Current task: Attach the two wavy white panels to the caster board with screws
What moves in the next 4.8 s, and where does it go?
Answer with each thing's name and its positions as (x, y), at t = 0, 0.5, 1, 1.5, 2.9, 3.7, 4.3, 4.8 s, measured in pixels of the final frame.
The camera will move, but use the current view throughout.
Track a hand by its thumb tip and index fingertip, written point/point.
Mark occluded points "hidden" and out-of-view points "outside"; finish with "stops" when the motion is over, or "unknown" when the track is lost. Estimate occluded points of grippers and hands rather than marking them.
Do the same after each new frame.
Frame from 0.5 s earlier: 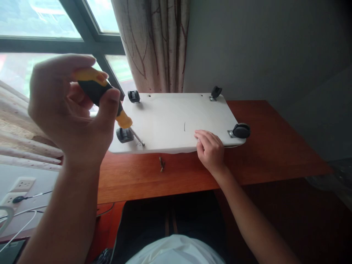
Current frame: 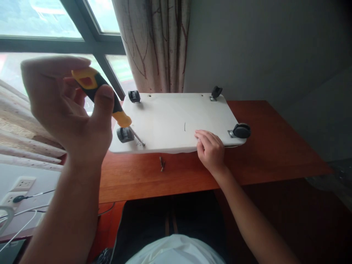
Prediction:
yellow and black screwdriver: (112, 106) (119, 104) (113, 106) (109, 108) (109, 109) (114, 107) stops
left hand: (120, 101)/(86, 67) (129, 100)/(104, 65) (116, 103)/(94, 67) (112, 107)/(89, 67) (128, 115)/(89, 72) (121, 95)/(100, 73) (133, 108)/(91, 71) (130, 101)/(92, 69)

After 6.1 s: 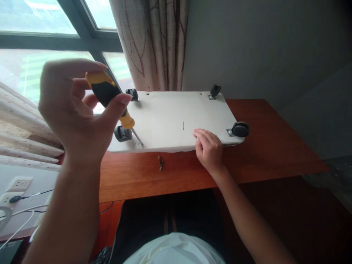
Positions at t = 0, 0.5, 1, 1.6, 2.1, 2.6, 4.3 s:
yellow and black screwdriver: (117, 106) (119, 105) (153, 133) (178, 150) (205, 152) (205, 152) (229, 25)
metal screw: (160, 160) (160, 160) (160, 160) (160, 160) hidden hidden (205, 87)
left hand: (138, 106)/(103, 69) (129, 104)/(95, 65) (174, 140)/(156, 90) (187, 160)/(179, 131) (154, 170)/(164, 169) (157, 170)/(163, 169) (204, 88)/(205, 89)
right hand: (200, 140)/(192, 135) (200, 140)/(192, 136) (195, 139)/(186, 132) (176, 165)/(183, 141) (207, 147)/(211, 127) (208, 145)/(213, 125) (237, 13)/outside

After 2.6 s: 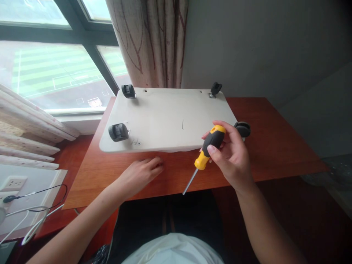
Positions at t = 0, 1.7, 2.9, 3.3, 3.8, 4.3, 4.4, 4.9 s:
yellow and black screwdriver: (205, 154) (233, 15) (214, 51) (214, 53) (217, 57) (215, 58) (215, 58) (212, 56)
metal screw: hidden (205, 84) (201, 89) (202, 88) (200, 90) stops
left hand: (155, 170)/(161, 170) (204, 86)/(205, 86) (199, 90)/(200, 89) (196, 103)/(193, 99) (179, 155)/(183, 143) (178, 157)/(182, 143) stops
right hand: (209, 147)/(214, 125) outside (213, 45)/(217, 21) (211, 49)/(218, 27) (215, 41)/(219, 34) (213, 41)/(222, 39) (214, 42)/(218, 40) (208, 45)/(212, 38)

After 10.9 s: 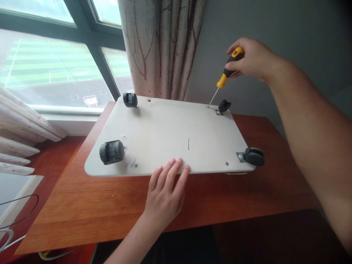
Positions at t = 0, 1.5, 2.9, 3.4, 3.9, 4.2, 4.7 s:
yellow and black screwdriver: (225, 76) (225, 145) (233, 125) (253, 92) (160, 27) (151, 49) (145, 56)
metal screw: hidden (151, 187) (153, 168) (149, 155) (147, 92) (149, 99) (145, 99)
left hand: (180, 183)/(188, 168) (138, 198)/(146, 191) (151, 179)/(154, 178) (146, 160)/(150, 159) (144, 91)/(145, 88) (147, 97)/(148, 95) (145, 97)/(146, 95)
right hand: (224, 69)/(226, 57) (237, 129)/(240, 110) (277, 95)/(265, 73) unknown

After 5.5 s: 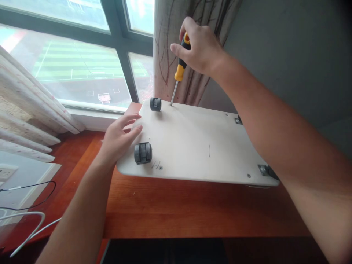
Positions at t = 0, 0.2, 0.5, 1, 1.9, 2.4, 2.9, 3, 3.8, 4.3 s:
right hand: (177, 50)/(179, 43) (177, 55)/(176, 41) (178, 53)/(177, 43) (176, 51)/(179, 44) (170, 51)/(174, 38) (175, 47)/(181, 42) (178, 51)/(173, 39) (175, 53)/(171, 38) (174, 56)/(173, 42) (170, 54)/(173, 42)

